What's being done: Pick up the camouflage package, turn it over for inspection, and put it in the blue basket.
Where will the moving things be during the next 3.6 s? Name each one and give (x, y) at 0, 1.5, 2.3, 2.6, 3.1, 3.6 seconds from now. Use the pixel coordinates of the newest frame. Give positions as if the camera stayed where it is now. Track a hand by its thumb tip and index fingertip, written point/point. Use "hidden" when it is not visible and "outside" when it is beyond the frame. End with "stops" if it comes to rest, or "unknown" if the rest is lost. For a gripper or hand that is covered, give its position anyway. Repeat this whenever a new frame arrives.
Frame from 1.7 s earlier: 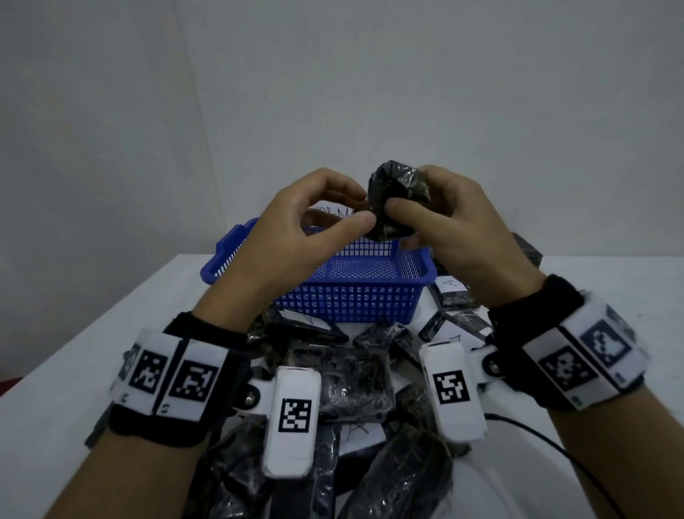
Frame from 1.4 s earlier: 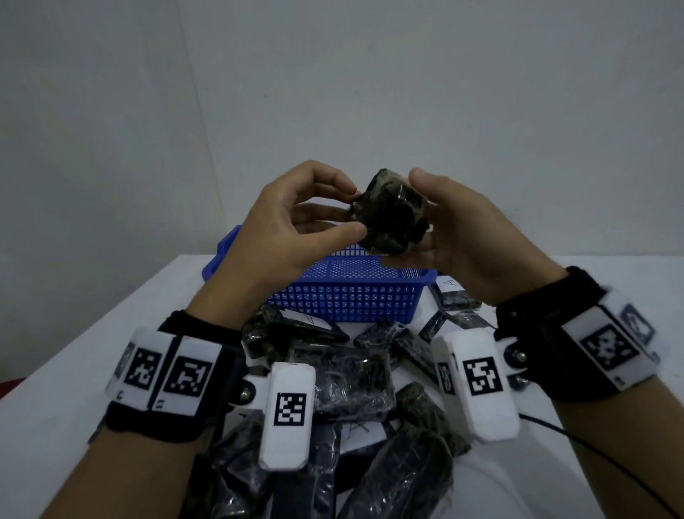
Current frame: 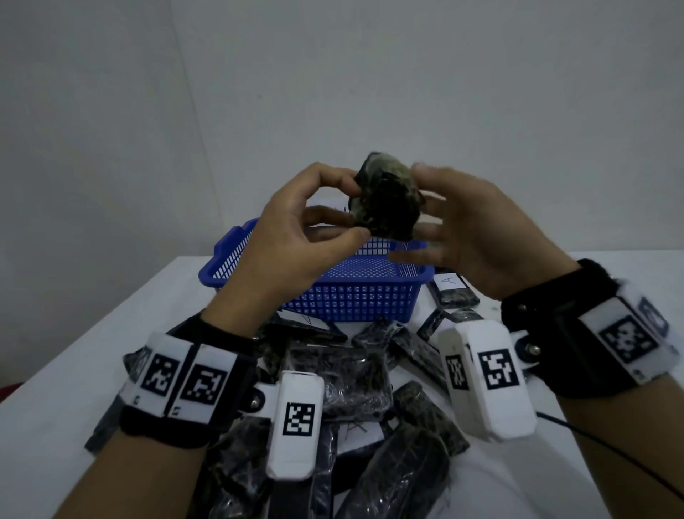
small camouflage package: (386, 197) (375, 202) (359, 187) (380, 204) (378, 203) (364, 187)
left hand: (367, 233)/(361, 199) (355, 210)/(356, 201) (334, 204)/(344, 170) (346, 218)/(358, 164) (357, 226)/(353, 169) (326, 193)/(344, 186)
right hand: (409, 170)/(386, 184) (395, 188)/(381, 169) (394, 184)/(375, 172) (384, 201)/(393, 175) (388, 198)/(380, 200) (389, 219)/(375, 158)

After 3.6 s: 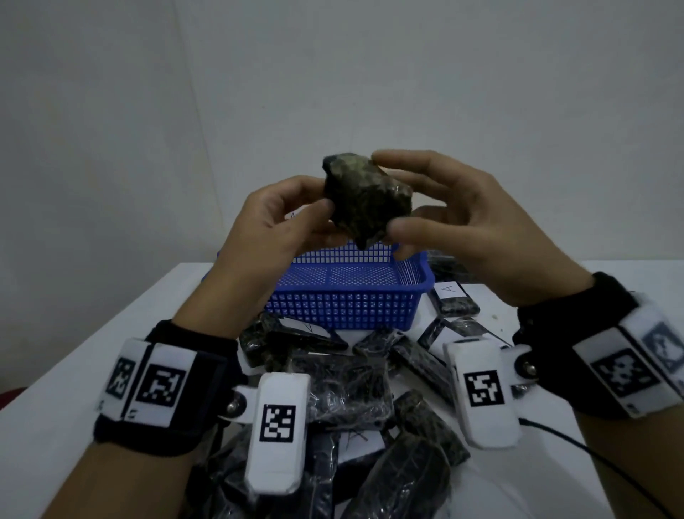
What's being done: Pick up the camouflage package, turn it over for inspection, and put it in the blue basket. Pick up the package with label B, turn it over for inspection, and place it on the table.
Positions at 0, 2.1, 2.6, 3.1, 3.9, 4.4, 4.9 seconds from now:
small camouflage package: (366, 199) hidden (382, 261) stops
wide flat package with label B: (340, 391) (340, 391) (340, 391) (340, 391) (342, 228) (359, 194) (347, 194)
left hand: (328, 205)/(346, 198) (315, 241)/(319, 255) (307, 236)/(309, 250) (332, 229)/(327, 247) (330, 221)/(311, 186) (342, 201)/(332, 170) (318, 162)/(341, 183)

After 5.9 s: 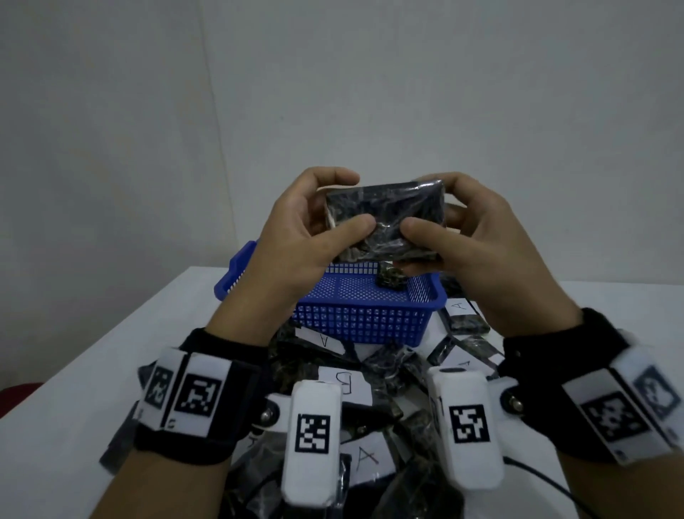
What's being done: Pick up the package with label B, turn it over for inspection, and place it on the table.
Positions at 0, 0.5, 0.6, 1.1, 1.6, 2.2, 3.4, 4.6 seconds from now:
left hand: (371, 216)/(360, 181) (366, 221)/(363, 199) (368, 229)/(366, 206) (365, 225)/(362, 190) (372, 222)/(363, 189) (375, 245)/(369, 204) (390, 257)/(385, 208) (402, 283)/(376, 168)
right hand: (405, 221)/(408, 193) (432, 182)/(393, 211) (426, 184)/(388, 221) (406, 217)/(404, 197) (408, 224)/(414, 196) (416, 200)/(425, 196) (412, 209)/(420, 157) (409, 212)/(382, 209)

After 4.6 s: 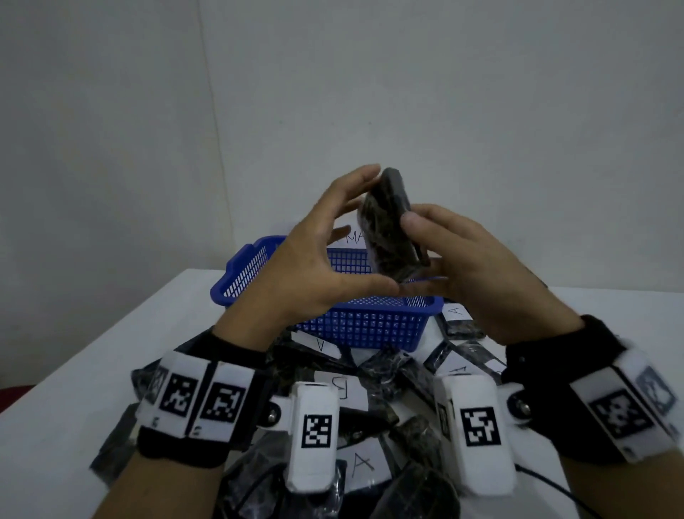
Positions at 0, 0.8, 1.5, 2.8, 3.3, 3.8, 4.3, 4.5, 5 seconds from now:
wide flat package with label B: (390, 226) (407, 233) (521, 297) (500, 318) (503, 319) (503, 319) hidden hidden hidden
narrow flat package with label B: (478, 355) (478, 355) (478, 355) (478, 355) (511, 390) (463, 376) (393, 246) (373, 222) (385, 221)
left hand: (399, 287)/(375, 172) (397, 249)/(383, 197) (506, 305)/(496, 291) (497, 361)/(476, 346) (500, 371)/(480, 344) (431, 371)/(428, 331) (369, 243)/(367, 226) (344, 223)/(346, 209) (364, 218)/(365, 214)
right hand: (407, 217)/(381, 213) (403, 283)/(400, 204) (518, 301)/(538, 293) (498, 334)/(499, 307) (514, 400)/(516, 385) (464, 386)/(472, 365) (411, 238)/(413, 227) (391, 217)/(400, 215) (392, 219)/(406, 232)

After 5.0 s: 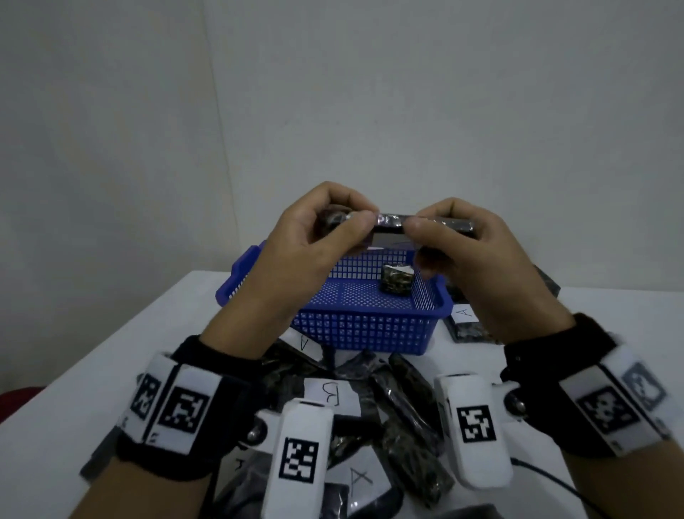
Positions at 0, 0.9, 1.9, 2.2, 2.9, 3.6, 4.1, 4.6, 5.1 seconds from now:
narrow flat package with label B: (393, 224) (390, 242) (405, 232) (395, 229) (409, 232) (409, 218) (406, 225) (390, 235) (390, 205)
left hand: (372, 221)/(373, 216) (372, 236)/(366, 205) (367, 225)/(372, 217) (367, 231)/(359, 193) (367, 202)/(389, 204) (401, 275)/(398, 225) (359, 200)/(372, 181) (400, 250)/(395, 205) (341, 198)/(353, 157)
right hand: (400, 221)/(415, 234) (413, 226)/(417, 209) (427, 228)/(439, 228) (422, 227)/(425, 192) (385, 267)/(404, 184) (420, 210)/(412, 177) (386, 256)/(400, 192) (384, 265)/(402, 206) (428, 241)/(443, 179)

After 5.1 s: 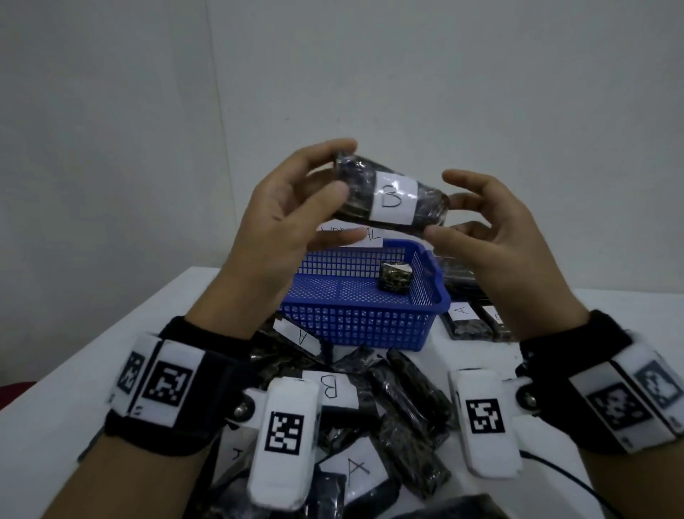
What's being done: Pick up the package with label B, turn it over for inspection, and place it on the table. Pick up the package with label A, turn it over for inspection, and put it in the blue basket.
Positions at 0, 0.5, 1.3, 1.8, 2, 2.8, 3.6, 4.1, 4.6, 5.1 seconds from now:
narrow flat package with label B: (391, 197) (355, 211) (352, 241) (388, 263) (463, 257) (567, 329) (566, 334) (566, 334) hidden hidden
bulky dark package with label A: (454, 508) (454, 508) (454, 508) (454, 508) (454, 508) (454, 508) (454, 508) outside (381, 212) (411, 220)
left hand: (343, 189)/(355, 149) (318, 200)/(334, 193) (330, 190)/(330, 178) (370, 233)/(358, 211) (435, 231)/(419, 204) (535, 354)/(509, 331) (549, 322)/(527, 318) (455, 446)/(418, 417) (365, 213)/(355, 186) (400, 222)/(384, 194)
right hand: (427, 234)/(443, 174) (398, 228)/(384, 176) (374, 257)/(368, 210) (400, 311)/(392, 225) (468, 293)/(461, 227) (544, 342)/(549, 321) (529, 355)/(534, 340) outside/(416, 474) (400, 201)/(392, 192) (418, 222)/(428, 198)

